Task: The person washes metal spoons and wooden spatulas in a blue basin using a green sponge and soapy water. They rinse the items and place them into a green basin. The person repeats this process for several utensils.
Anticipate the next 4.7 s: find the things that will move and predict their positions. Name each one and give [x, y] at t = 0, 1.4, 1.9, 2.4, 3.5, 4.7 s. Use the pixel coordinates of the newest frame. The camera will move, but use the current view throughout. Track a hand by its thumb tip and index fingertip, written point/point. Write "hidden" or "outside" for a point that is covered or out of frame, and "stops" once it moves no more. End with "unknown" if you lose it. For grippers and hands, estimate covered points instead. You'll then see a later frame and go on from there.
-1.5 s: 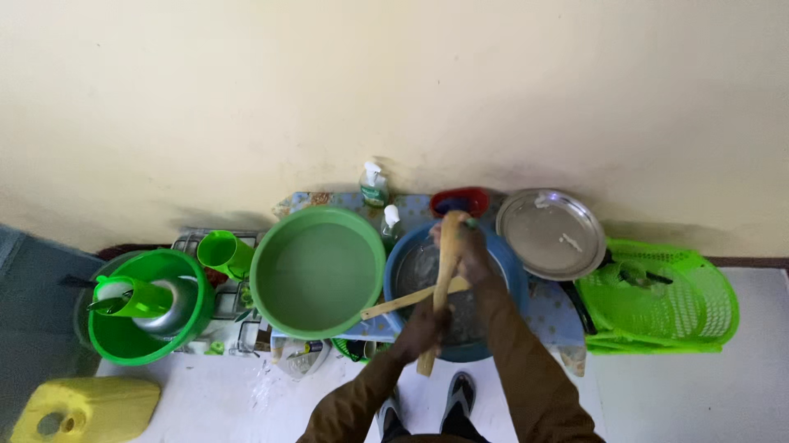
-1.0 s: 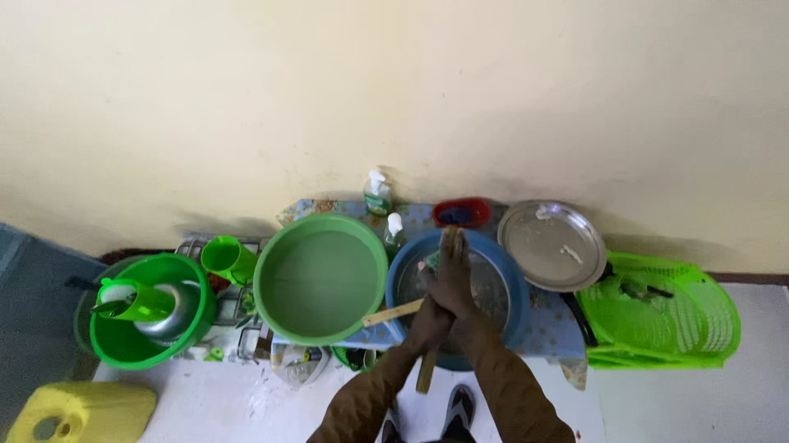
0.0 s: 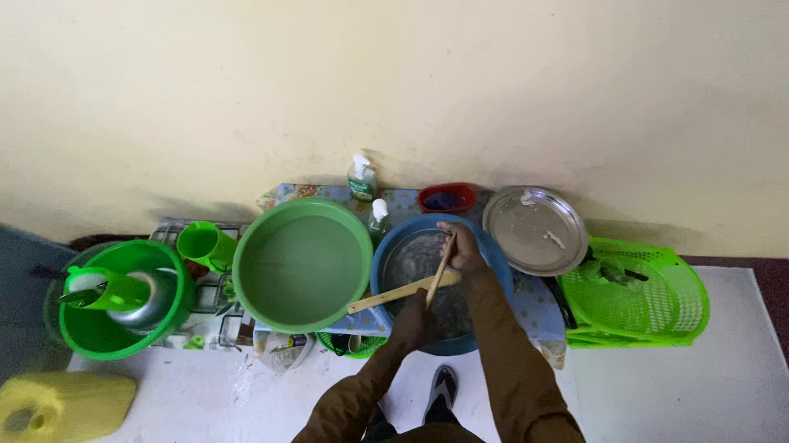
wooden spatula: [430, 297] [409, 309] [421, 301] [417, 311] [429, 310] [436, 311]
left hand: [434, 312]/[430, 297] [420, 293]/[421, 296] [433, 291]/[434, 284] [423, 315]/[421, 290] [436, 288]/[442, 297] [445, 279]/[445, 296]
right hand: [444, 223]/[442, 229] [466, 261]/[463, 266] [419, 264]/[418, 244] [416, 257]/[424, 235] [441, 241]/[432, 240] [440, 229]/[444, 241]

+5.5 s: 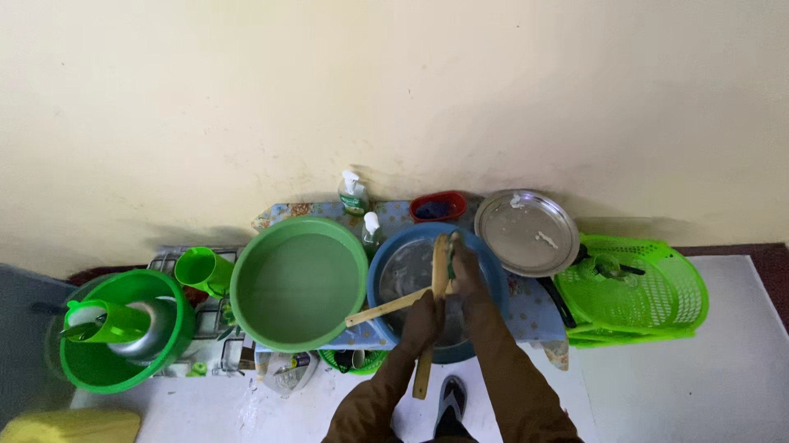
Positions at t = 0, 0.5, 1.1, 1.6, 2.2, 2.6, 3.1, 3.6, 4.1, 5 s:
wooden spatula: [432, 316] [428, 316] [420, 312] [413, 326] [424, 331] [420, 339] [418, 334] [424, 333] [422, 334] [402, 312]
green sponge: [451, 258] [447, 252] [443, 245] [426, 260] hidden hidden hidden hidden hidden hidden
left hand: [441, 293]/[437, 306] [440, 297]/[432, 305] [431, 297]/[427, 305] [430, 307]/[423, 314] [437, 321]/[427, 324] [437, 323]/[427, 326] [434, 316]/[426, 318] [438, 317]/[430, 321] [436, 317]/[430, 317] [412, 304]/[415, 297]
right hand: [455, 249]/[437, 256] [449, 222]/[448, 249] [428, 243]/[441, 235] [417, 252]/[430, 251] [458, 237]/[452, 258] [429, 265]/[442, 275] [430, 259]/[433, 265] [461, 222]/[456, 245] [433, 248]/[443, 261] [449, 271]/[455, 261]

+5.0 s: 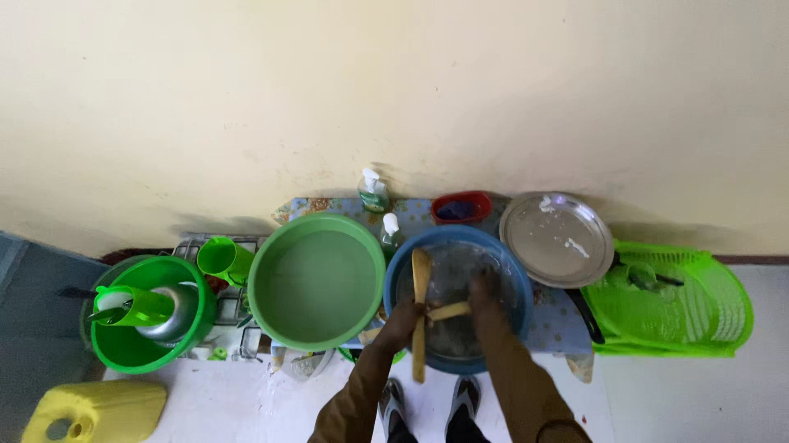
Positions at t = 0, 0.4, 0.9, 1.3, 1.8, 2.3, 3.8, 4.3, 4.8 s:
wooden spatula: [419, 314] [433, 308] [437, 298] [429, 303] [442, 246] [428, 254] [430, 306] stops
green sponge: hidden [437, 277] [475, 282] [471, 266] [461, 246] [462, 262] [456, 269] [401, 248] [402, 249]
left hand: [429, 307]/[433, 299] [439, 287]/[450, 291] [446, 289]/[454, 295] [437, 288]/[441, 290] [453, 244]/[457, 239] [446, 252]/[440, 251] [414, 238]/[410, 247] [392, 205]/[393, 209] [391, 209]/[390, 213]
right hand: [469, 271]/[476, 261] [427, 284]/[422, 260] [469, 283]/[471, 267] [460, 250]/[456, 248] [452, 229]/[447, 221] [468, 231]/[457, 248] [458, 260]/[454, 256] [416, 241]/[409, 240] [419, 236]/[408, 236]

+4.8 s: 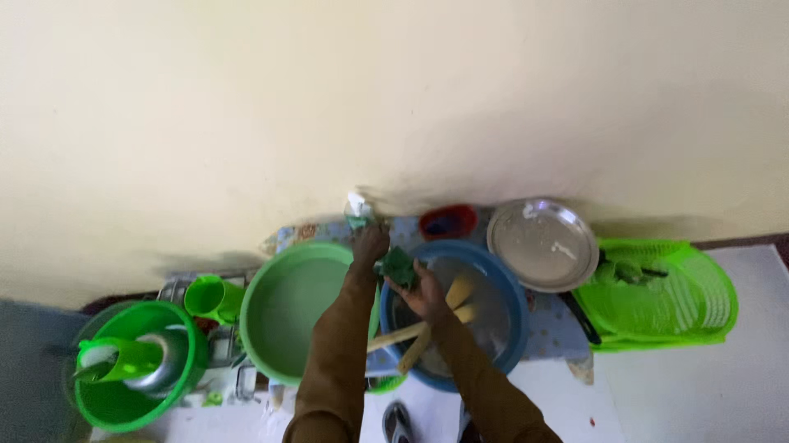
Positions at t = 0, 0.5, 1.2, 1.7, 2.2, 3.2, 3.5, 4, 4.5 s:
wooden spatula: [433, 324] [430, 321] [441, 312] [444, 313] [446, 325] [439, 313] [431, 316] [437, 317] [445, 330]
green sponge: [397, 267] [450, 267] [438, 277] [442, 235] [451, 242] [438, 247] [419, 278] [420, 269] [444, 243]
left hand: [382, 227]/[381, 231] [430, 272]/[421, 269] [440, 279]/[441, 281] [460, 312]/[452, 281] [439, 287]/[458, 305] [443, 288]/[441, 284] [424, 271]/[433, 287] [435, 287]/[440, 289] [450, 305]/[452, 311]
right hand: [412, 252]/[401, 253] [446, 286]/[448, 266] [444, 262]/[446, 244] [458, 234]/[455, 215] [453, 233]/[455, 220] [438, 233]/[431, 252] [429, 262]/[429, 260] [440, 247]/[436, 253] [442, 237]/[438, 244]

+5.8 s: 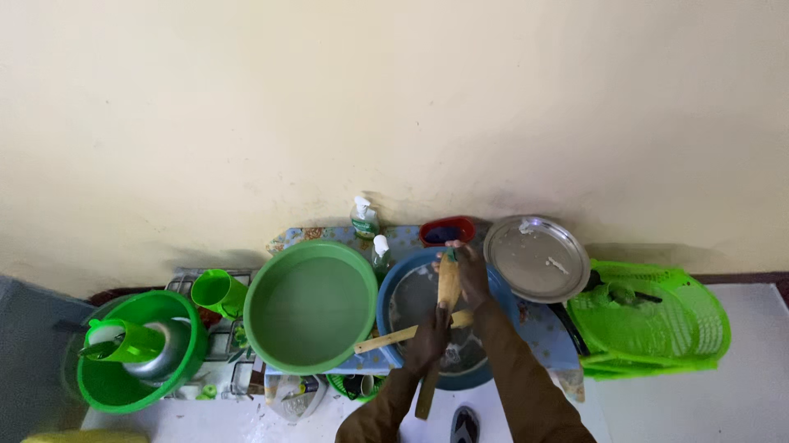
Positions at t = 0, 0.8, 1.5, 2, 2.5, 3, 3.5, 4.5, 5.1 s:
wooden spatula: [439, 332] [439, 310] [431, 318] [435, 322] [434, 313] [435, 302] [433, 301] [435, 280] [424, 251]
green sponge: [451, 255] [459, 262] [437, 229] [439, 236] [441, 243] [444, 250] [425, 274] [426, 273] [426, 256]
left hand: [448, 319]/[444, 311] [448, 299]/[444, 301] [447, 309]/[443, 307] [439, 308]/[438, 295] [448, 313]/[438, 298] [435, 286]/[445, 310] [430, 217]/[431, 223] [395, 202]/[399, 190] [391, 176]/[393, 171]
right hand: [455, 241]/[444, 245] [454, 241]/[447, 244] [428, 224]/[427, 226] [418, 273]/[427, 244] [433, 232]/[444, 242] [438, 225]/[433, 226] [415, 257]/[414, 261] [410, 267]/[411, 263] [408, 264]/[424, 254]

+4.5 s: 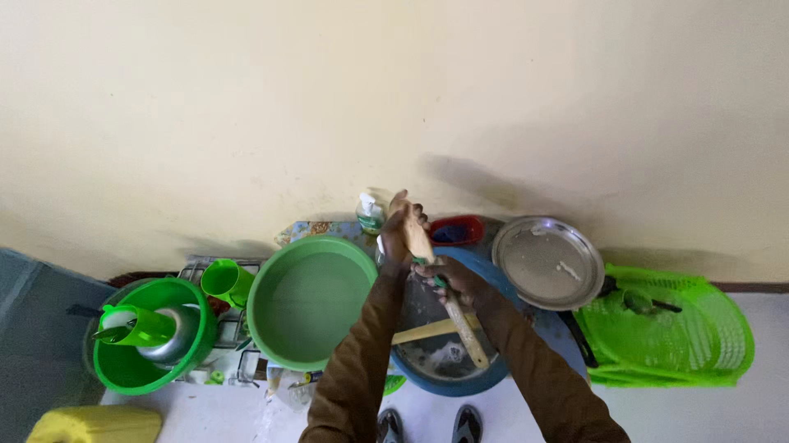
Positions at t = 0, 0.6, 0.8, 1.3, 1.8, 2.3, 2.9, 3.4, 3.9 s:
wooden spatula: [441, 283] [432, 252] [425, 243] [411, 245] [431, 250] [419, 253] [426, 255] [416, 253] [424, 251]
green sponge: [433, 276] [433, 259] [435, 266] [442, 287] [433, 276] [424, 266] [430, 263] [429, 273] [464, 288]
left hand: [403, 202]/[408, 190] [400, 175]/[402, 170] [401, 159]/[405, 154] [382, 176]/[375, 164] [415, 192]/[413, 185] [393, 180]/[392, 170] [406, 185]/[404, 174] [385, 179]/[380, 172] [367, 205]/[371, 203]
right hand: [416, 270]/[418, 265] [413, 267]/[431, 256] [428, 278]/[422, 277] [436, 300]/[434, 275] [421, 253]/[432, 227] [420, 268]/[422, 277] [422, 282]/[426, 253] [412, 269]/[411, 267] [458, 295]/[450, 280]

